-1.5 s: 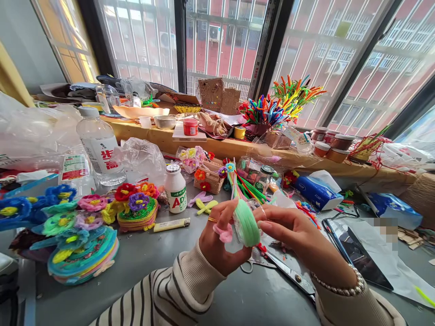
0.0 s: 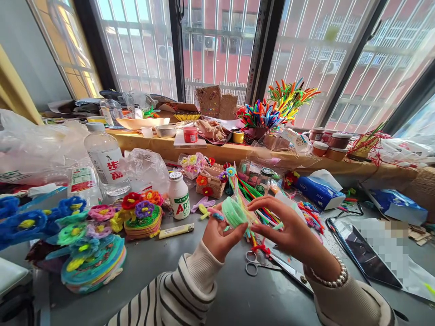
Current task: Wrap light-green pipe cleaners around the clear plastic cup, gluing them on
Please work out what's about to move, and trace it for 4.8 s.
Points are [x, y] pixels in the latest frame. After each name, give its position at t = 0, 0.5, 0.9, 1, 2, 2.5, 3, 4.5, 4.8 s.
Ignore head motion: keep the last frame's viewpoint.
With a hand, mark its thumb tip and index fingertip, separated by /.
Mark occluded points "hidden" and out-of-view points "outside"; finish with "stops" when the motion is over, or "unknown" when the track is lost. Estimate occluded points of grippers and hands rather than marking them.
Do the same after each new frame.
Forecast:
clear plastic cup wrapped with light-green pipe cleaner: [233, 213] [237, 219] [234, 215] [232, 215] [236, 216] [228, 210] [220, 202] [225, 205] [233, 214]
pink hot glue gun: hidden [286, 244] [286, 244] [286, 244] [286, 244] [286, 244] [286, 244] [290, 203] [285, 207]
left hand: [248, 223]/[234, 205] [253, 235]/[239, 206] [248, 227]/[234, 205] [245, 223]/[236, 206] [236, 211]/[240, 208] [221, 204]/[231, 203] [210, 199]/[223, 199] [217, 203]/[230, 208] [224, 208]/[239, 215]
right hand: [252, 226]/[249, 213] [250, 226]/[245, 228] [283, 203]/[277, 197] [284, 200]/[276, 190] [252, 223]/[246, 211] [275, 243]/[270, 243] [353, 250]/[348, 223] [283, 215]/[300, 205] [276, 218]/[293, 209]

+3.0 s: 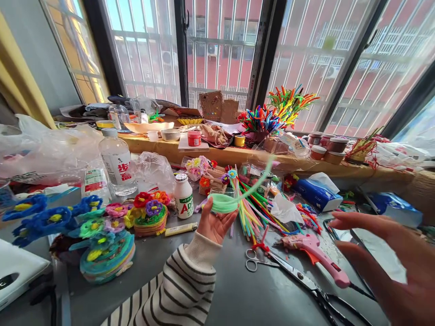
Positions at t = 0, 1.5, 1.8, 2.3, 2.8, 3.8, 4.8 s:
clear plastic cup wrapped with light-green pipe cleaner: [222, 203] [227, 206] [234, 215] [239, 218] stops
pink hot glue gun: [311, 248] [287, 203] [283, 207] [278, 207] [278, 208] stops
left hand: [212, 199]/[225, 200] [219, 203]/[231, 208] [226, 208]/[240, 215] [230, 210]/[241, 221] stops
right hand: [340, 243]/[338, 221] [281, 215]/[297, 205] [274, 218]/[291, 209] [272, 218]/[286, 211] [273, 220]/[287, 214] [277, 221]/[286, 216] [278, 222]/[287, 216]

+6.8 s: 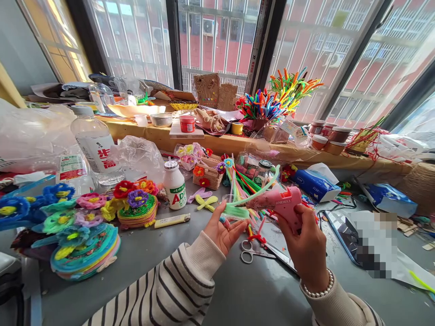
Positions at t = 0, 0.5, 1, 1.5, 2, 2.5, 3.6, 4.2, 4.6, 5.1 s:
clear plastic cup wrapped with light-green pipe cleaner: [235, 211] [235, 211] [234, 210] [232, 208] [228, 203] [227, 201] [232, 205] [235, 208] [237, 210] [240, 213]
pink hot glue gun: [283, 203] [286, 203] [287, 204] [289, 204] [307, 203] [311, 243] hidden hidden [292, 244] [292, 244]
left hand: [225, 204]/[241, 216] [225, 203]/[240, 215] [226, 203]/[233, 208] [225, 201]/[232, 205] [221, 200]/[227, 204] [220, 199]/[227, 203] [227, 200]/[233, 198] [227, 200]/[240, 199] [230, 202]/[243, 203] [233, 203]/[247, 206]
right hand: [280, 215]/[290, 208] [284, 217]/[292, 209] [284, 216]/[294, 210] [284, 216]/[295, 212] [296, 210]/[313, 207] [313, 252]/[319, 249] [258, 210]/[258, 212] [258, 214]/[263, 220] [259, 216]/[263, 217] [256, 221]/[254, 211]

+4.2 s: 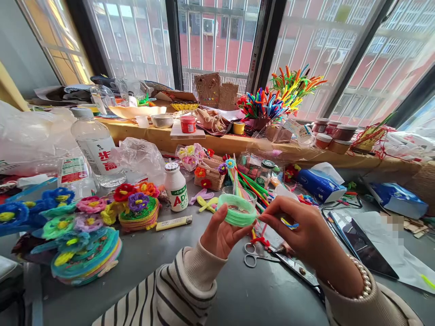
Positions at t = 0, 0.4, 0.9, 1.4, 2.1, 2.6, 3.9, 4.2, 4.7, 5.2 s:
clear plastic cup wrapped with light-green pipe cleaner: [237, 211] [240, 213] [243, 216] [241, 213] [240, 213] [240, 213] [208, 201] [207, 210] [197, 207] [195, 201]
left hand: [229, 202]/[242, 201] [232, 205]/[246, 206] [236, 206]/[250, 208] [251, 222]/[248, 206] [245, 216]/[247, 206] [249, 219]/[248, 208] [223, 214]/[207, 187] [219, 222]/[206, 200] [211, 215]/[199, 201] [201, 205]/[199, 196]
right hand: [261, 217]/[267, 224] [263, 219]/[266, 220] [260, 224]/[257, 214] [258, 225]/[258, 216] [257, 224]/[258, 214] [258, 225]/[257, 217] [307, 274]/[297, 260] [323, 309]/[309, 294] [315, 316]/[299, 319] [306, 315]/[293, 325]

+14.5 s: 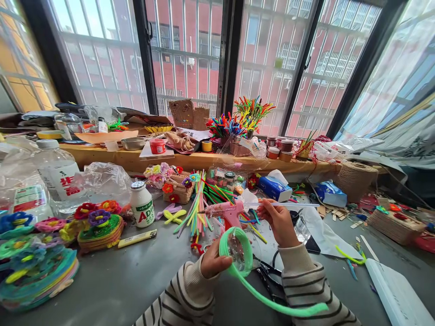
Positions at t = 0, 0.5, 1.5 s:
clear plastic cup wrapped with light-green pipe cleaner: [236, 252] [239, 257] [242, 261]
translucent hot glue stick: [289, 205] [280, 205] [276, 207]
left hand: [230, 262]/[248, 238] [238, 269]/[252, 241] [240, 279]/[250, 243]

